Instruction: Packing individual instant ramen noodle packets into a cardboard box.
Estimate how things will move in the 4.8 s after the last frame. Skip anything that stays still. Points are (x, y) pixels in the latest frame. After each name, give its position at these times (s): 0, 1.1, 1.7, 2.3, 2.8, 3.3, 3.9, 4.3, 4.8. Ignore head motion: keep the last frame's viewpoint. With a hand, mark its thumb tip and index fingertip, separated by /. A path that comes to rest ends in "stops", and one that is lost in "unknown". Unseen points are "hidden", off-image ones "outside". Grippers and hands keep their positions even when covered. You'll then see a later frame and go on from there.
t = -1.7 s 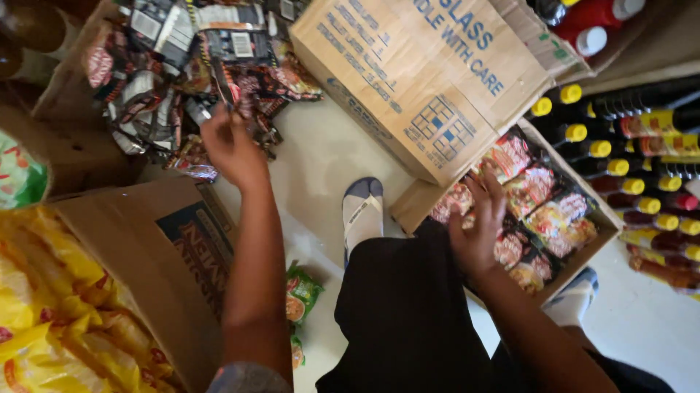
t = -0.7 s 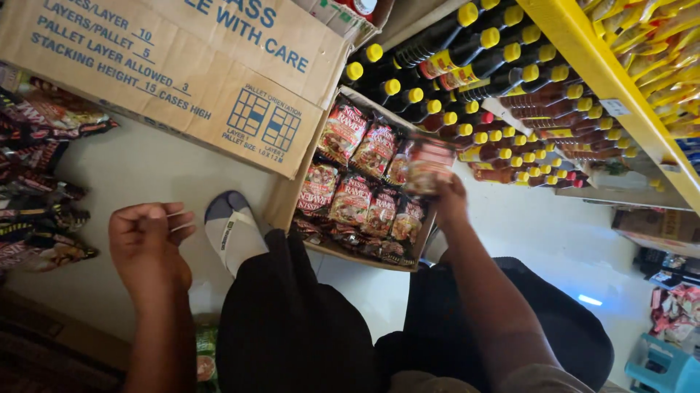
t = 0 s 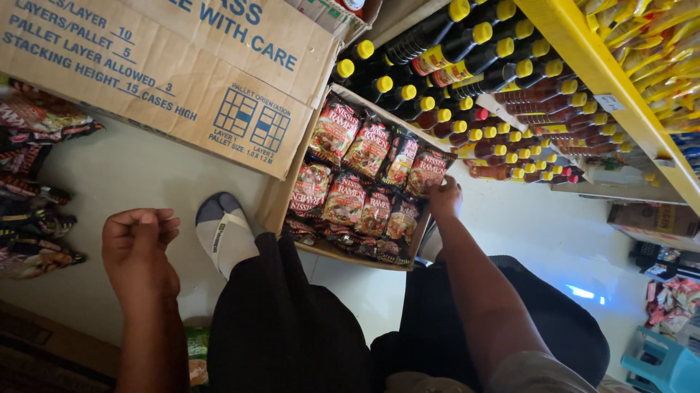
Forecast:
black and yellow ramen packet: (39, 260) (39, 260) (31, 234) (155, 201) (291, 194) (332, 187) (312, 178) (303, 179) (303, 179)
black and yellow ramen packet: (33, 227) (33, 227) (33, 227) (33, 227) (33, 227) (33, 227) (33, 227) (33, 227) (15, 212)
left hand: (146, 214)/(141, 214) (142, 218)/(139, 220) (53, 223)/outside (188, 211)/(122, 187) (280, 218)/(268, 176) (268, 208)/(269, 193) (222, 208)/(217, 196) (148, 198)/(152, 194) (82, 197)/outside
right hand: (430, 182)/(444, 177) (381, 141)/(402, 118) (346, 141)/(358, 110) (258, 230)/(255, 184) (309, 205)/(305, 165) (347, 172)/(355, 168) (320, 170)/(358, 150) (302, 192)/(318, 153) (307, 188)/(321, 146)

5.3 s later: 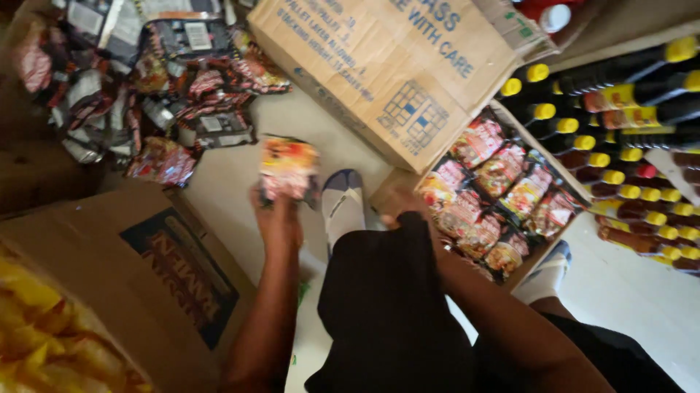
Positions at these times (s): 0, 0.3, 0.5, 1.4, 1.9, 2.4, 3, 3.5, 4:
black and yellow ramen packet: (289, 167) (364, 187) (365, 204) (394, 198) (431, 201) (457, 195) (465, 215) (473, 210) (473, 210)
left hand: (285, 189)/(267, 179) (346, 203)/(330, 174) (362, 198)/(333, 150) (352, 190)/(350, 197) (396, 228)/(401, 193) (377, 196)/(372, 167) (321, 172)/(315, 161) (308, 164)/(310, 162) (250, 123)/(235, 101)
right hand: (387, 221)/(389, 213) (359, 214)/(359, 188) (379, 223)/(371, 200) (438, 176)/(434, 180) (429, 192)/(428, 178) (453, 209)/(453, 201) (463, 223)/(466, 218) (434, 226)/(450, 195) (428, 220)/(445, 189)

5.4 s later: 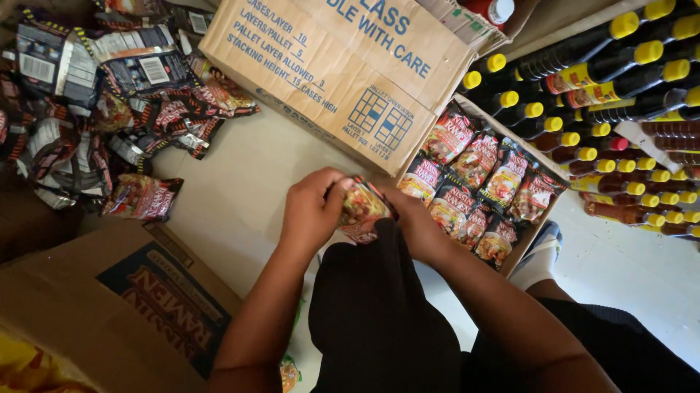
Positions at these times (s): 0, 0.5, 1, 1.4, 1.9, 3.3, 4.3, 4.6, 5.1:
red and black ramen packet: (362, 207) (372, 196) (400, 192) (409, 171) (488, 209) (469, 234) stops
red and black ramen packet: (5, 111) (5, 111) (5, 111) (5, 111) (5, 111) (5, 111) (5, 111) outside (370, 164)
black ramen packet: hidden hidden hidden hidden hidden hidden hidden (49, 153) (359, 200)
left hand: (352, 184)/(351, 183) (321, 179)/(329, 180) (377, 211)/(352, 151) (397, 195)/(385, 155) (358, 191)/(348, 172) (363, 285)/(394, 238) (101, 137)/outside (44, 170)/(8, 156) (323, 187)/(330, 184)
right hand: (367, 223)/(361, 197) (411, 179)/(412, 184) (418, 191)/(405, 183) (440, 194)/(430, 142) (489, 221)/(492, 209) (452, 226)/(465, 198) (451, 215)/(466, 189) (447, 215)/(464, 190) (443, 164)/(451, 130)

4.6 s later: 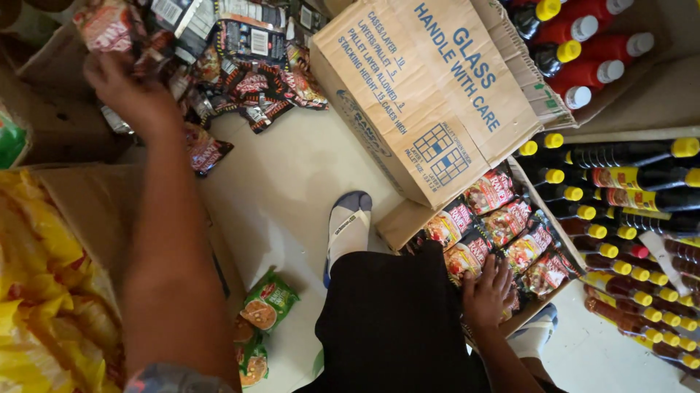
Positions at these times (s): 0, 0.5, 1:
red and black ramen packet: (107, 28) (473, 201) (476, 262)
black ramen packet: (151, 60) (428, 227) (443, 222)
left hand: (138, 73)/(117, 47) (397, 201)/(410, 201) (410, 213)/(441, 219)
right hand: (468, 273)/(493, 256) (508, 227)/(528, 200) (481, 276)/(486, 240)

